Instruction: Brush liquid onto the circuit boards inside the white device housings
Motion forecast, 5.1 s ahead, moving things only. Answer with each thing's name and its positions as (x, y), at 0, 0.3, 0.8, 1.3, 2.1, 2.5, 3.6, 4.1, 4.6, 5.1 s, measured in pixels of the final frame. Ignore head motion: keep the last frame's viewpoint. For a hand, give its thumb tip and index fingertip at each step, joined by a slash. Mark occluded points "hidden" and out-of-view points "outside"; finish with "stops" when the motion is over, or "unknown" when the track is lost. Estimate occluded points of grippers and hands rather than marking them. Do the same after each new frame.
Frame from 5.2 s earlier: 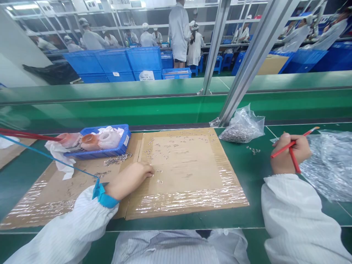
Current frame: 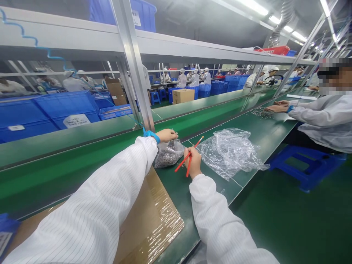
pair of red paintbrushes: (190, 155) (190, 154) (191, 154) (190, 155) (166, 176) (133, 201) (137, 209) (137, 208) (132, 201) (141, 198)
handful of small metal clips: (175, 136) (176, 137) (173, 135) (160, 139) (120, 219) (113, 228) (114, 227) (115, 230) (118, 227) (118, 227)
left hand: (178, 136)/(174, 140) (179, 137)/(175, 140) (178, 136)/(173, 140) (168, 133)/(166, 139) (125, 222)/(128, 218) (111, 237)/(120, 216) (104, 226)/(113, 216) (107, 234)/(118, 228) (108, 223)/(119, 214) (111, 223)/(120, 216)
right hand: (186, 149)/(187, 156) (186, 149)/(186, 156) (186, 149)/(187, 156) (186, 149)/(187, 156) (157, 172)/(161, 177) (122, 199)/(127, 201) (126, 220)/(128, 214) (126, 217)/(128, 212) (125, 203)/(124, 204) (137, 198)/(135, 198)

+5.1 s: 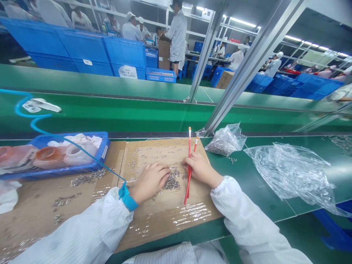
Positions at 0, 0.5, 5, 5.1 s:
white device housing with circuit board: (40, 106) (40, 106) hidden (97, 86)

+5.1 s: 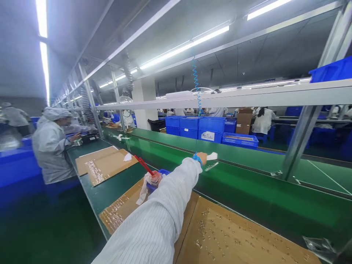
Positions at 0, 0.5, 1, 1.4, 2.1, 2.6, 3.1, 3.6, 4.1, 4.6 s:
white device housing with circuit board: (212, 159) (244, 180) (235, 196) (234, 191) (238, 209) (244, 225) (248, 229) (249, 233) (247, 234) (247, 222)
left hand: (216, 152)/(216, 152) (252, 190)/(254, 179) (238, 191)/(241, 186) (239, 188)/(238, 180) (248, 198)/(249, 193) (258, 221)/(268, 215) (263, 223)/(268, 214) (262, 222)/(261, 216) (258, 222)/(259, 218) (249, 207)/(251, 206)

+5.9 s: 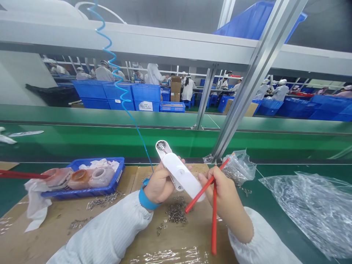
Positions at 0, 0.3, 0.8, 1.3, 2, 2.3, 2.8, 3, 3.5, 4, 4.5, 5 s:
pair of red paintbrushes: (212, 187) (209, 197) (211, 194) (248, 194) (259, 212) (255, 211) (286, 200) (266, 201) (264, 205) (270, 202) (220, 207) (225, 209)
white device housing with circuit board: (178, 170) (177, 171) (176, 167) (171, 164) (178, 168) (180, 168) (183, 174) (184, 175) (182, 174) (177, 175) (177, 173) (182, 178)
left hand: (181, 164)/(178, 159) (181, 164)/(173, 159) (184, 165)/(174, 154) (178, 161)/(167, 151) (186, 169)/(176, 156) (186, 171)/(178, 157) (189, 175)/(181, 158) (190, 177)/(182, 159) (190, 175)/(182, 158) (184, 165)/(177, 157) (185, 164)/(178, 155) (190, 172)/(181, 160)
right hand: (201, 176)/(210, 187) (189, 194)/(199, 192) (201, 182)/(204, 192) (238, 181)/(225, 170) (280, 237)/(266, 248) (268, 230)/(266, 243) (290, 222)/(282, 220) (258, 208)/(257, 214) (257, 212)/(262, 226) (254, 217)/(265, 229) (226, 227)/(231, 243) (228, 221)/(228, 233)

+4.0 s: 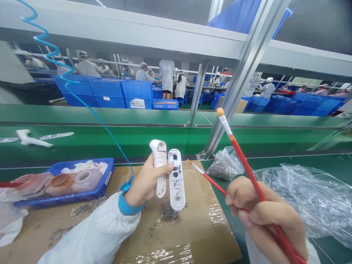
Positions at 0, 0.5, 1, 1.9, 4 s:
pair of red paintbrushes: (259, 197) (211, 204) (216, 206) (257, 192) (209, 183)
white device housing with circuit board: (169, 174) (169, 172) (174, 177) (174, 180) (175, 143)
white device housing with circuit board: (44, 139) (44, 139) (44, 139) (44, 139) (121, 116)
left hand: (176, 163)/(169, 155) (177, 163)/(169, 153) (182, 170)/(173, 158) (182, 169)/(174, 161) (132, 108)/(130, 107)
right hand: (244, 212)/(254, 224) (217, 224)/(222, 240) (219, 218)/(219, 230) (248, 202)/(262, 215) (200, 168)/(194, 169)

